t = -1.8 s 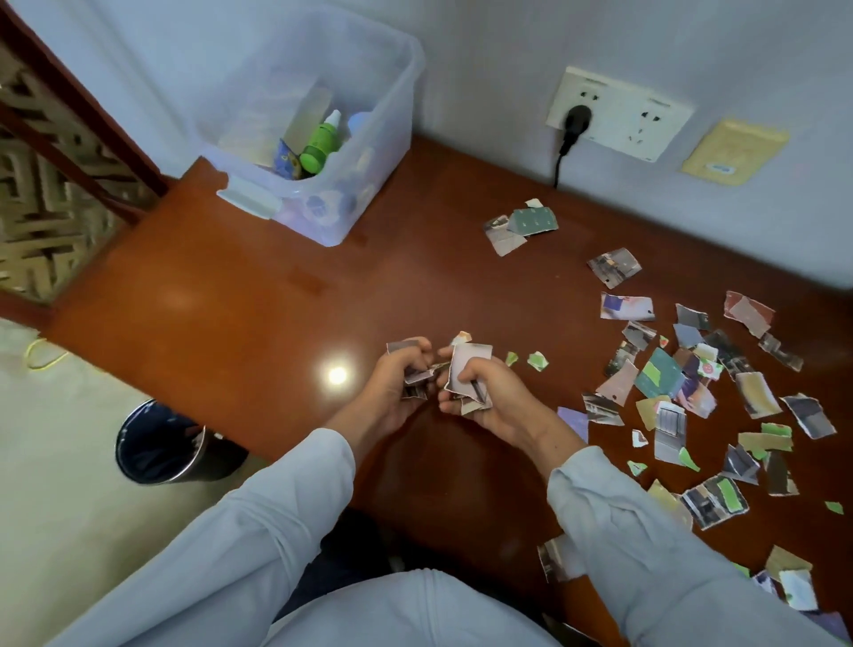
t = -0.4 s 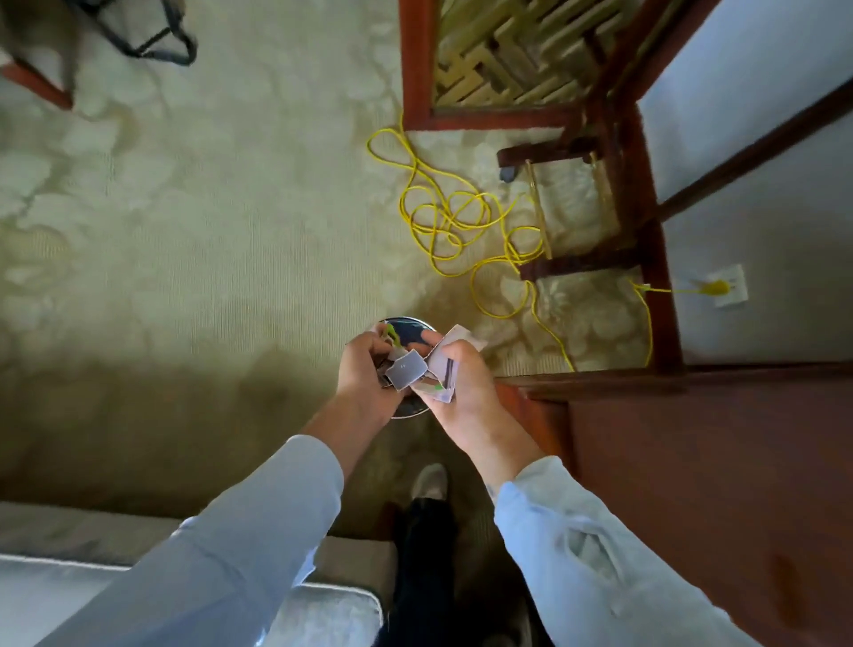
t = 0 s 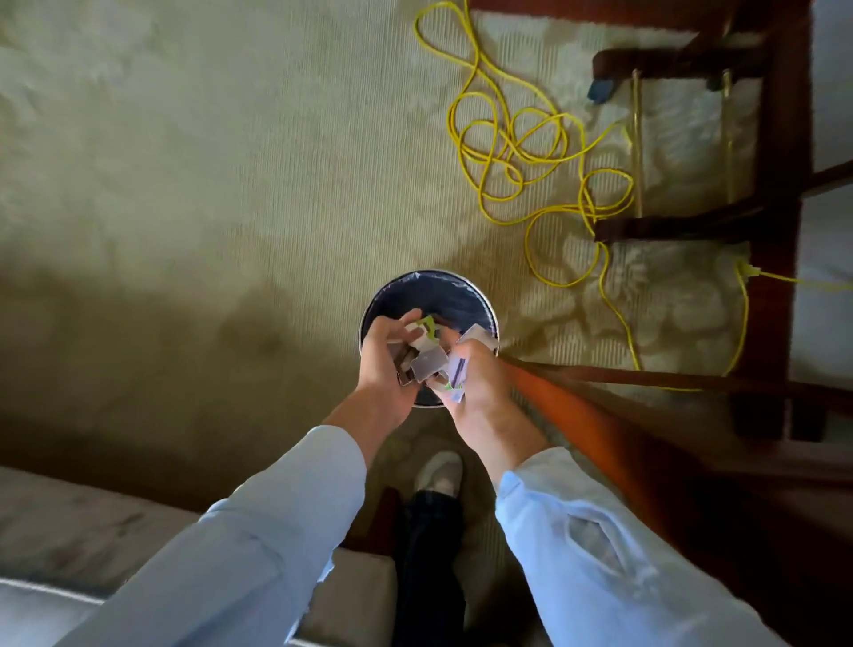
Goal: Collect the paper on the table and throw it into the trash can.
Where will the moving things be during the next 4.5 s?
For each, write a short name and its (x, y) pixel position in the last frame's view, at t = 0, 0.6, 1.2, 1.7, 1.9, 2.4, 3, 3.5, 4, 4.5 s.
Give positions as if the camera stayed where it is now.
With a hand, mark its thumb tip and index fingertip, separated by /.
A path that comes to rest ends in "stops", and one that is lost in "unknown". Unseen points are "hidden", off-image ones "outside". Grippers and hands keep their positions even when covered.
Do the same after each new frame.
left hand: (412, 332)/(428, 317) (390, 333)/(410, 342) (540, 540)/(567, 516) unknown
right hand: (444, 349)/(436, 335) (456, 354)/(448, 353) outside/(623, 570) unknown

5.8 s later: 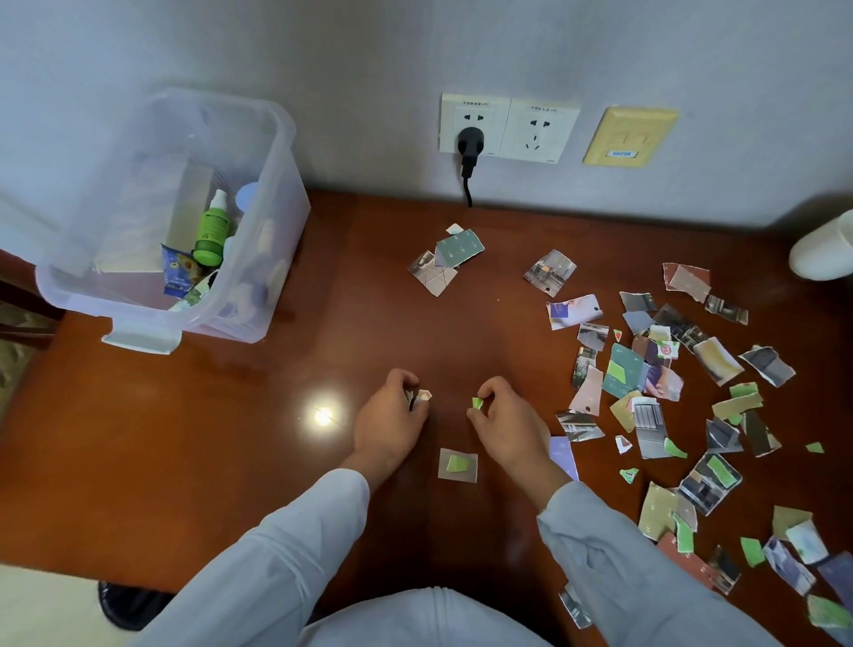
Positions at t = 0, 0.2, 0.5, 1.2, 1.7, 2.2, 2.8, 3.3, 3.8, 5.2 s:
grey paper scrap with green patch: (457, 466) (457, 466) (457, 466) (457, 466) (462, 467) (466, 446) (427, 307) hidden hidden hidden
bunch of small green paper scraps: (477, 403) (476, 407) (484, 403) (504, 393) (506, 411) (510, 432) (512, 345) hidden hidden hidden
teal dotted paper scrap: (458, 248) (458, 248) (458, 248) (458, 248) (458, 248) (458, 248) (458, 248) (454, 248) (452, 258) (464, 287)
left hand: (423, 391)/(413, 380) (427, 390)/(418, 388) (443, 394)/(432, 406) (477, 420)/(469, 420) (460, 469)/(459, 438) (468, 465)/(457, 457) (451, 324)/(456, 292) (438, 261)/(425, 259) (441, 257)/(436, 250) (414, 265)/(405, 258)
right hand: (472, 404)/(480, 392) (473, 403)/(477, 401) (474, 398)/(481, 406) (496, 392)/(508, 380) (491, 401)/(500, 405) (506, 419)/(502, 420) (491, 293)/(496, 317) (466, 235)/(467, 230) (454, 222)/(460, 221) (454, 270)/(473, 252)

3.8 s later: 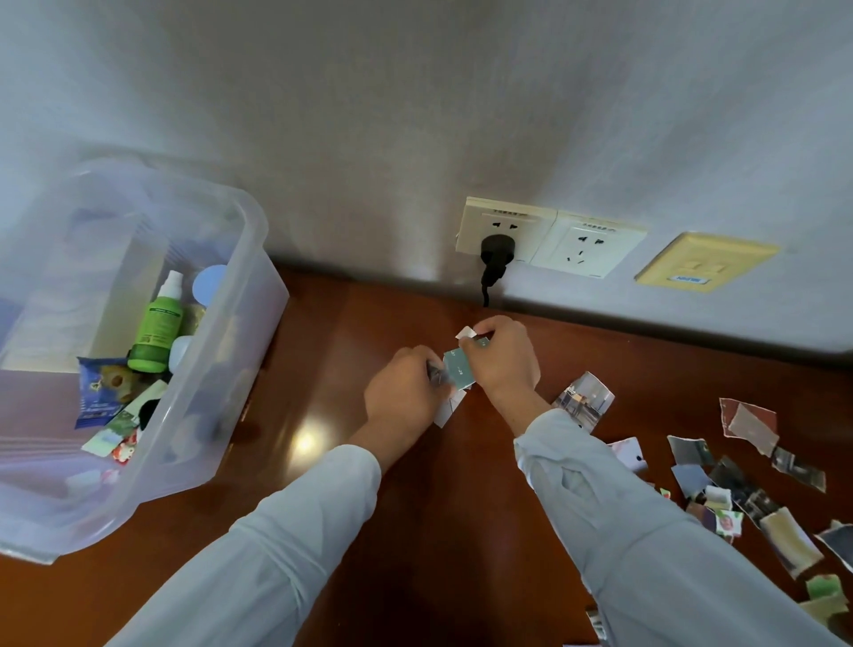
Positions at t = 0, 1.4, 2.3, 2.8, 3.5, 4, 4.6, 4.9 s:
teal dotted paper scrap: (461, 367) (475, 414) (470, 424) (456, 375) (464, 371) (470, 368) (647, 425) hidden
beige photo scrap: (449, 403) (433, 386) (403, 393) (404, 429) (390, 384) (402, 382) (511, 424) hidden
left hand: (448, 377)/(443, 368) (415, 391)/(404, 389) (412, 397)/(389, 384) (411, 401)/(384, 413) (364, 369)/(368, 351) (400, 351)/(392, 357) (529, 403)/(539, 396) (588, 405)/(571, 401)
right hand: (466, 330)/(474, 326) (464, 400)/(489, 374) (462, 431)/(479, 412) (449, 399)/(443, 377) (421, 378)/(448, 358) (439, 386)/(442, 388) (596, 412)/(587, 410) (603, 461)/(615, 444)

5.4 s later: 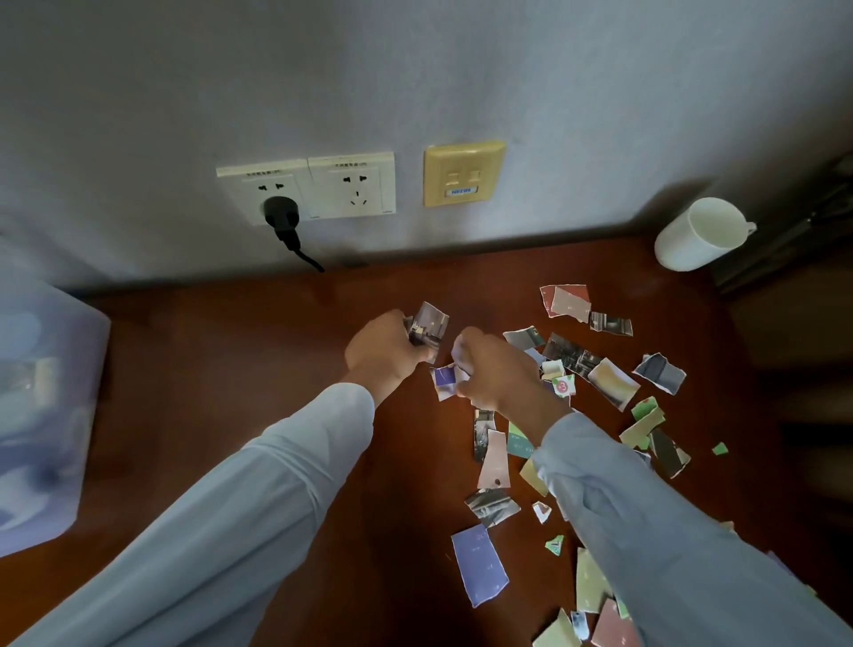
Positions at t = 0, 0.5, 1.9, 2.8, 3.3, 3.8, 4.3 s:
grey-brown square photo scrap: (428, 324) (433, 370) outside outside outside hidden hidden
white and purple paper scrap: (448, 382) (449, 395) outside outside outside hidden hidden
left hand: (433, 346)/(412, 335) (437, 396)/(436, 406) outside outside outside outside outside
right hand: (458, 388)/(454, 351) (453, 400)/(446, 370) outside outside outside outside outside

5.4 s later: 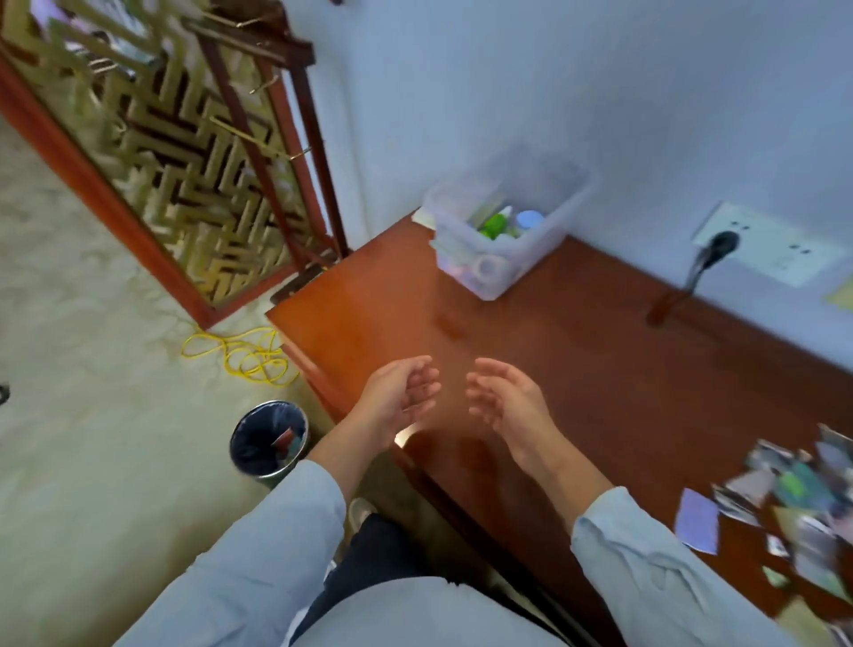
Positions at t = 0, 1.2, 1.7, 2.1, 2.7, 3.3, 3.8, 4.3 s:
tan paper scrap: hidden (756, 627) (747, 631) (757, 624) (774, 614) (803, 599) (802, 593) (791, 583)
left hand: (423, 364)/(434, 362) (740, 583)/(745, 584) (753, 643)/(743, 606) (750, 630)/(723, 610) (760, 611)/(765, 608) (823, 620)/(787, 587) (813, 608)/(794, 589) (799, 617)/(809, 585)
right hand: (479, 383)/(473, 366) outside outside outside outside outside outside outside

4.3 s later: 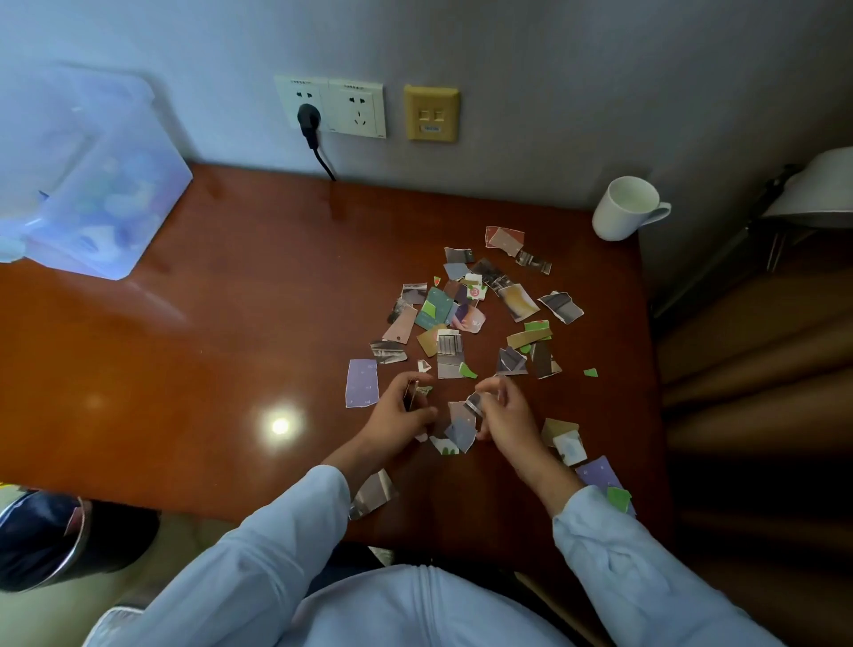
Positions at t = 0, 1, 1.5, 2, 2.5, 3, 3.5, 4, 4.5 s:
red dotted paper scrap: hidden hidden (482, 409) (435, 425) hidden hidden hidden (457, 387) hidden
grey striped photo scrap: (372, 494) (372, 494) (372, 494) (381, 486) (387, 468) (395, 448) (387, 457) hidden hidden
left hand: (429, 412)/(433, 384) (411, 430)/(405, 423) (412, 420)/(404, 421) (389, 480)/(361, 455) (379, 472)/(361, 446) (398, 459)/(390, 458) (392, 429)/(395, 428) (375, 400)/(368, 389) (369, 387)/(360, 364)
right hand: (483, 397)/(475, 392) (453, 423)/(467, 430) (456, 431)/(452, 415) (415, 444)/(410, 442) (432, 438)/(429, 423) (446, 441)/(450, 395) (440, 443)/(448, 420) (423, 409)/(419, 390) (418, 385)/(435, 370)

